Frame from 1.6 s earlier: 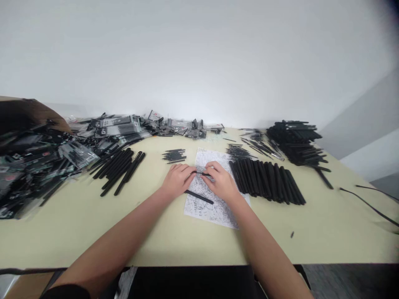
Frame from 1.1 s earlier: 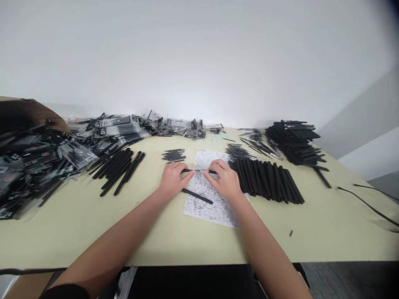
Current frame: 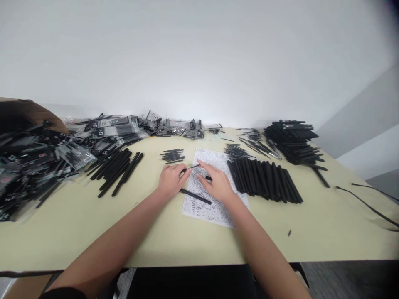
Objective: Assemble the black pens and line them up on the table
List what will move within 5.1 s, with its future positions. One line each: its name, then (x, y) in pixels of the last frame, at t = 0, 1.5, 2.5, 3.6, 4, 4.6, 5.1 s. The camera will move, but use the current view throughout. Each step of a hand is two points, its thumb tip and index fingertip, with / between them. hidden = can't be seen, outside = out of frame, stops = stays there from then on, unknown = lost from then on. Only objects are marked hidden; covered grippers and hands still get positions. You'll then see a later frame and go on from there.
black pen barrel: (208, 178) (248, 164) (247, 162) (229, 167) (222, 170) (210, 176) (213, 173)
thin pen refill: (194, 167) (239, 152) hidden hidden hidden hidden hidden
thin pen refill: hidden hidden hidden (183, 169) (186, 171) (191, 174) (193, 171)
left hand: (190, 170)/(187, 173) (187, 171)/(185, 172) (184, 168)/(184, 167) (178, 167)/(179, 167) (187, 174)/(185, 176) (189, 178)/(187, 179) (189, 173)/(189, 173)
right hand: (200, 176)/(196, 162) (236, 157)/(239, 151) (238, 158)/(248, 151) (221, 163)/(220, 160) (211, 169)/(210, 168) (207, 173)/(203, 173) (203, 174)/(206, 168)

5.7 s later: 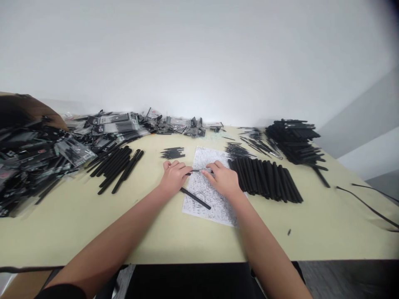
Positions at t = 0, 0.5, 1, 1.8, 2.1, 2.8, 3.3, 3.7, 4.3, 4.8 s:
right hand: (204, 171)/(207, 169) (202, 172)/(201, 171) (203, 174)/(203, 172) (201, 174)/(198, 173) (199, 175)/(197, 173) (200, 175)/(198, 174) (200, 176)/(198, 175) (198, 177)/(194, 175) (200, 174)/(197, 172) (202, 173)/(199, 171)

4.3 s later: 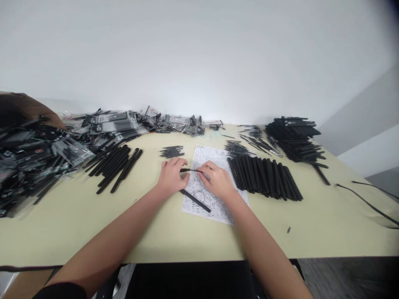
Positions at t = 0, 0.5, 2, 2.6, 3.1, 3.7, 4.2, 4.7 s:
left hand: (187, 174)/(187, 167) (185, 168)/(188, 168) (190, 170)/(192, 169) (190, 169)/(192, 169) stops

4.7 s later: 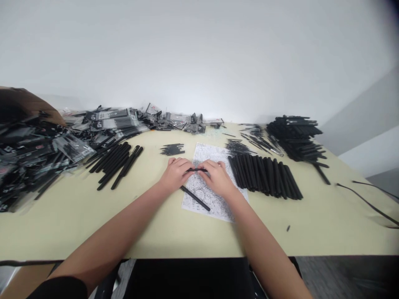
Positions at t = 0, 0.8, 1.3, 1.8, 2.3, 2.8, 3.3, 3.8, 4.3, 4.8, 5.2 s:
black pen: (197, 169) (197, 170) (196, 170) (197, 168) (198, 169) (198, 170) (199, 169) (197, 169) (199, 170) (199, 164) (225, 152)
left hand: (195, 172)/(194, 170) (195, 172)/(193, 172) (194, 171)/(194, 172) (193, 168)/(193, 169) (193, 170)/(195, 168) (194, 170)/(196, 169) (193, 168)/(193, 170) (193, 169)/(194, 170) (191, 169)/(192, 173) (197, 175)/(196, 166) (200, 192)/(196, 184)
right hand: (200, 171)/(198, 171) (198, 172)/(197, 169) (198, 171)/(197, 171) (200, 169)/(198, 168) (198, 171)/(198, 168) (197, 172)/(196, 170) (198, 171)/(198, 170) (198, 171)/(197, 171) (197, 172)/(198, 172) (203, 167)/(201, 161) (226, 157)/(227, 154)

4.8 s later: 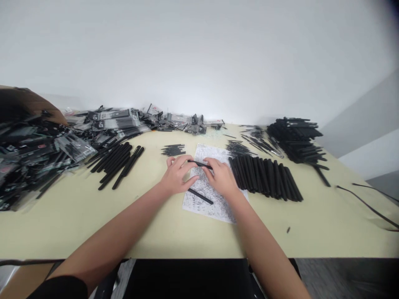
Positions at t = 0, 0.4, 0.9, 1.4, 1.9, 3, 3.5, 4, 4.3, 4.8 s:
black pen: (200, 164) (226, 153) (254, 159) (256, 161) hidden hidden hidden hidden hidden hidden
black pen: (198, 195) (199, 195) (196, 178) (191, 169) (192, 169) (198, 164) stops
left hand: (198, 176)/(197, 167) (200, 193)/(196, 185) (195, 180)/(194, 182) (187, 167)/(187, 167) (186, 172)/(189, 171) (188, 165)/(193, 164) stops
right hand: (204, 168)/(202, 162) (227, 158)/(227, 155) (254, 164)/(257, 161) (255, 167)/(256, 164) (245, 162)/(249, 158) (211, 162)/(210, 166) (211, 165)/(209, 162) (213, 161)/(210, 165) (213, 163)/(209, 161) (211, 163)/(208, 166)

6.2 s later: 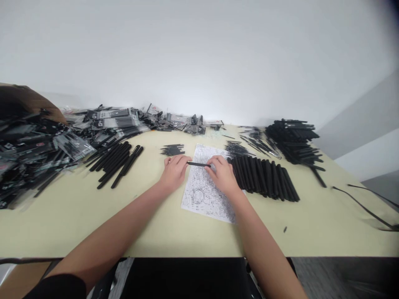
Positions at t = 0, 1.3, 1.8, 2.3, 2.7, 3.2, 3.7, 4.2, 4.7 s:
black pen: (198, 164) (199, 165) (199, 165) (196, 162) (182, 162) (181, 164) (184, 168) stops
thin pen refill: hidden hidden hidden (191, 162) (189, 159) (190, 158) (193, 164) (236, 153) (254, 157)
left hand: (185, 164)/(191, 162) (185, 164)/(191, 162) (185, 164)/(191, 163) (182, 164)/(189, 163) (184, 161)/(186, 164) (186, 161)/(184, 167) (191, 166)/(186, 173) stops
right hand: (207, 166)/(206, 166) (207, 169)/(206, 165) (204, 169)/(203, 167) (209, 164)/(208, 163) (214, 161)/(214, 158) (209, 168)/(210, 168) (198, 174)/(192, 161) (241, 151)/(240, 150) (255, 156)/(264, 156)

